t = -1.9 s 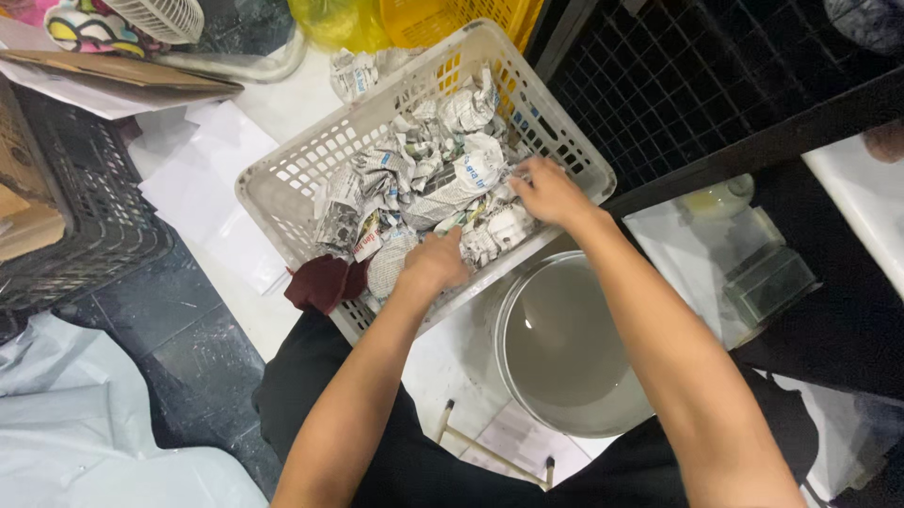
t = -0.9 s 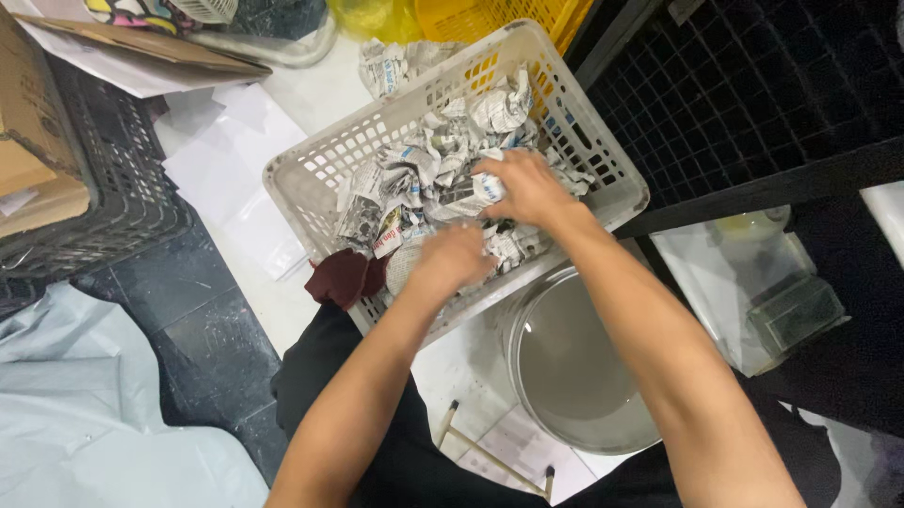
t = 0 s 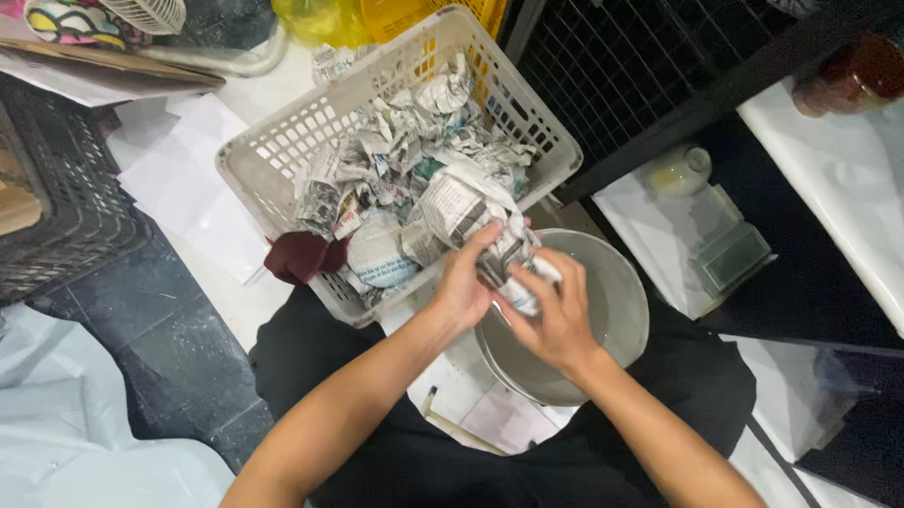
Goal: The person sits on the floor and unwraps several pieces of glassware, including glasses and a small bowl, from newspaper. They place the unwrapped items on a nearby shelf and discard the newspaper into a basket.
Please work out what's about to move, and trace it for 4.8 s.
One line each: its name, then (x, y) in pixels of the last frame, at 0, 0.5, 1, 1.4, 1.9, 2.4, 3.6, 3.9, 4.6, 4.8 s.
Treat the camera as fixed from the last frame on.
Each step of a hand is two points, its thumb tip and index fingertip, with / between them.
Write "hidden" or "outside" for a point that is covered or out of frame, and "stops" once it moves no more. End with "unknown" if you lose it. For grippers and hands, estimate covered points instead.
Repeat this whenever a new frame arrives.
newspaper sheet with blue headline: (483, 233) (492, 284) (497, 272) (515, 288) (531, 298) (525, 305) (540, 338) (545, 331) (535, 325) (537, 325)
left hand: (491, 224)/(510, 219) (507, 291)/(520, 276) (500, 262)/(507, 254) (528, 290)/(506, 248) (547, 324)/(516, 261) (538, 316)/(516, 261) (545, 369)/(542, 308) (542, 358)/(545, 296) (543, 348)/(532, 298) (543, 349)/(532, 299)
right hand: (501, 305)/(518, 265) (516, 327)/(533, 271) (548, 286)/(547, 254) (562, 283)/(578, 238) (595, 256)/(590, 252) (596, 261)/(589, 242) (584, 340)/(574, 306) (581, 284)/(579, 276) (567, 284)/(568, 280) (565, 289)/(573, 269)

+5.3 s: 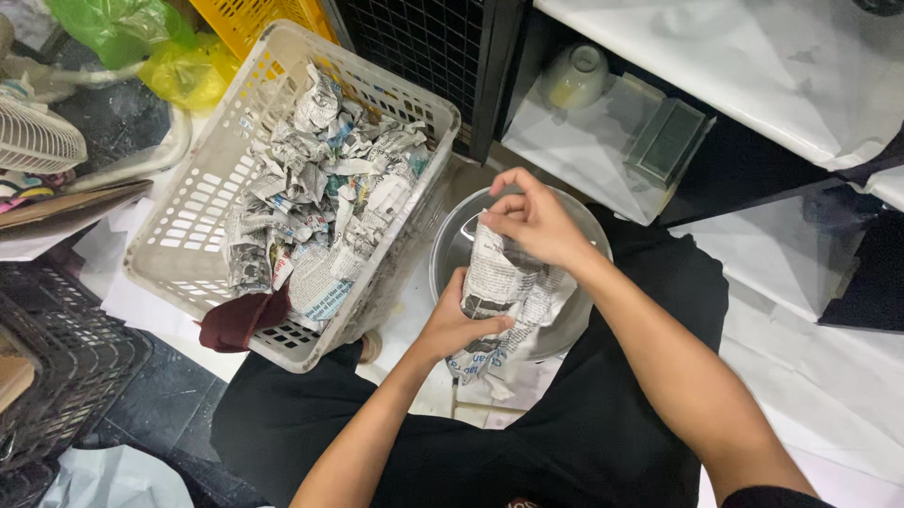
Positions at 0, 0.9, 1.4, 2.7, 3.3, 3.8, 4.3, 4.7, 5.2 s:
tall clear ribbed drinking glass: hidden hidden hidden hidden (382, 221) (429, 241) (446, 258) (473, 245) (503, 216)
newspaper sheet with blue headline: (506, 289) (501, 281) (450, 241) (417, 213) (418, 220) (406, 227) (423, 229) (399, 231) (385, 220)
left hand: (509, 323)/(488, 276) (493, 313)/(481, 263) (437, 262)/(431, 238) (406, 260)/(404, 237) (395, 279)/(415, 255) (423, 280)/(440, 252) (405, 261)/(440, 245) (376, 231)/(376, 226) (376, 249)/(384, 228)
right hand: (486, 220)/(495, 195) (518, 198)/(512, 150) (488, 290)/(468, 277) (488, 237)/(480, 223) (458, 265)/(472, 222) (431, 309)/(436, 236) (465, 308)/(433, 263) (489, 282)/(448, 252) (505, 251)/(468, 221)

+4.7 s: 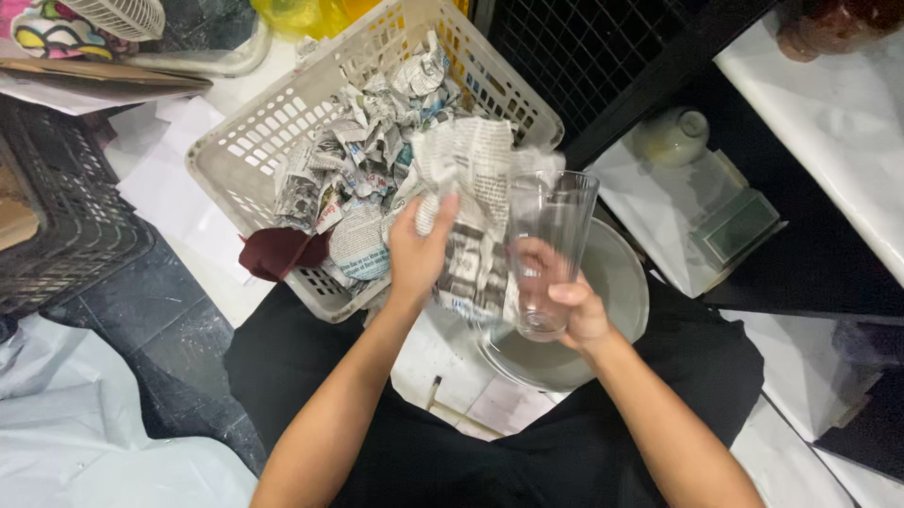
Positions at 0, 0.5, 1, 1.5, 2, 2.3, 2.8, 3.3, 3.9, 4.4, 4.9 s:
tall clear ribbed drinking glass: (548, 251) (594, 234) (562, 240) (580, 231) (567, 254) (548, 264) (565, 250) (595, 235) (582, 239) (537, 262) (579, 230)
newspaper sheet with blue headline: (470, 212) (468, 196) (498, 215) (497, 259) (483, 254) (482, 274) (462, 195) (497, 201) (489, 222) (486, 225) (496, 234)
left hand: (451, 203)/(448, 198) (448, 220)/(465, 203) (477, 269)/(480, 191) (467, 251)/(466, 234) (461, 224)/(459, 199) (476, 274)/(474, 229) (462, 234)/(454, 202) (481, 246)/(448, 199) (474, 261)/(483, 215) (487, 262)/(488, 203) (498, 278)/(496, 205)
right hand: (557, 292)/(515, 250) (588, 268)/(551, 227) (560, 267)/(534, 239) (578, 262)/(557, 228) (577, 302)/(538, 248) (557, 314)/(541, 265) (566, 294)/(529, 243) (599, 269)/(555, 232) (583, 280)/(559, 240) (541, 313)/(523, 255) (572, 261)/(556, 228)

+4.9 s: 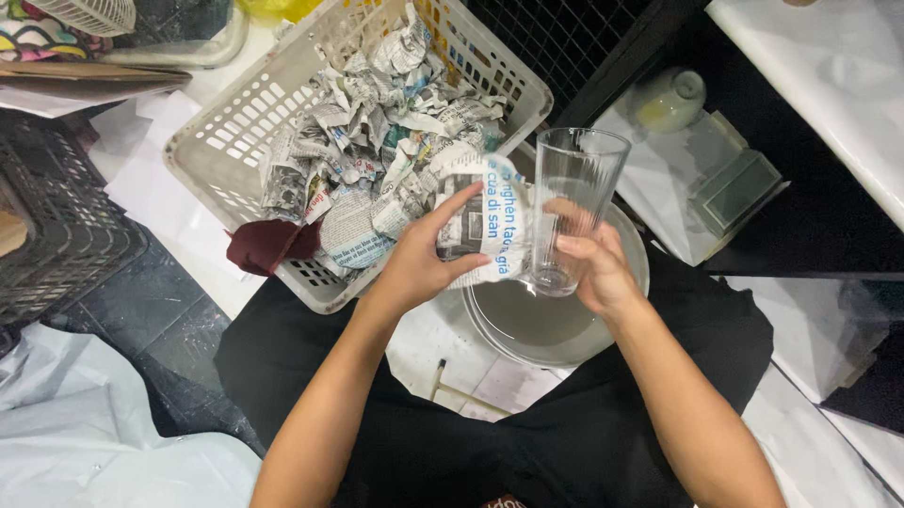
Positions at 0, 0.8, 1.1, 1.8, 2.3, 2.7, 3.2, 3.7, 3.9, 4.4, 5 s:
tall clear ribbed drinking glass: (569, 209) (546, 228) (565, 217) (507, 266) (537, 224) (536, 218) (749, 264) outside outside outside outside
newspaper sheet with blue headline: (483, 219) (497, 294) (490, 270) (477, 246) (346, 126) (377, 136) hidden hidden hidden hidden hidden
left hand: (487, 264)/(481, 189) (491, 305)/(510, 283) (482, 304)/(507, 253) (489, 253)/(493, 237) (360, 155)/(343, 135) (380, 170)/(371, 143) (636, 280)/(649, 238) outside outside (797, 494)/(817, 490) outside
right hand: (563, 242)/(546, 208) (541, 258)/(529, 228) (559, 248)/(544, 222) (515, 318)/(500, 268) (531, 260)/(516, 216) (512, 270)/(520, 210) (655, 307)/(730, 237) outside outside outside outside

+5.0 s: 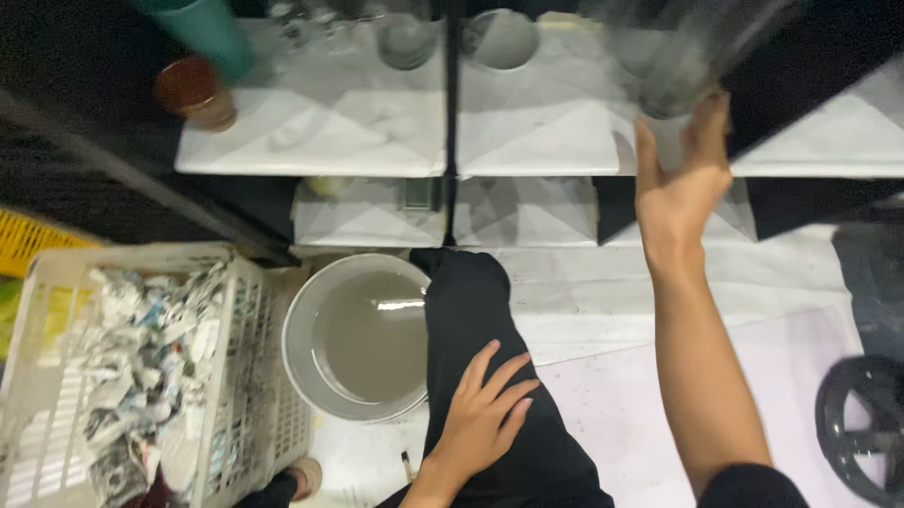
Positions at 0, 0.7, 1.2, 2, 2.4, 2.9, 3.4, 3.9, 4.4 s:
glassware wrapped in newspaper with black headline: (198, 353) (198, 353) (198, 353) (206, 372) (150, 356) (280, 346) (272, 341) (237, 383) (251, 385)
left hand: (529, 404)/(534, 385) (274, 405)/(267, 389) (263, 404)/(225, 394) (190, 413)/(177, 399) (161, 434)/(122, 405) (257, 428)/(182, 402) (242, 387)/(269, 360) (221, 399)/(235, 373) (205, 417)/(247, 376)
right hand: (644, 129)/(710, 90) (328, 411)/(310, 382) (328, 446)/(322, 421) (336, 444)/(333, 420) (300, 393)/(270, 354) (299, 340)/(289, 310) (293, 358)/(285, 331) (273, 412)/(263, 364) (289, 342)/(286, 334)

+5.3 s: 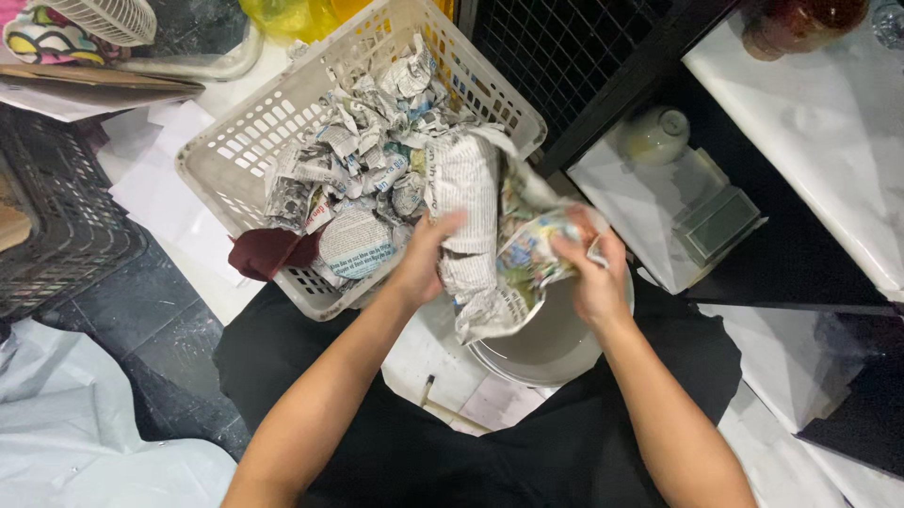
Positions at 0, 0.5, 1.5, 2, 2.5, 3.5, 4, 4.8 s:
glassware wrapped in newspaper with black headline: (477, 233) (527, 259) (513, 316) (498, 291) (504, 290) (514, 301) (517, 299) (522, 303)
left hand: (465, 215)/(473, 195) (508, 299)/(498, 219) (497, 347)/(502, 274) (493, 329)/(479, 255) (491, 331)/(484, 253) (493, 345)/(503, 265) (486, 339)/(494, 266) (492, 343)/(504, 269)
right hand: (562, 236)/(565, 206) (562, 287)/(555, 251) (537, 322)/(536, 312) (639, 264)/(616, 258) (633, 235)/(632, 213) (600, 261)/(631, 252) (549, 271)/(535, 263) (550, 269)/(546, 259)

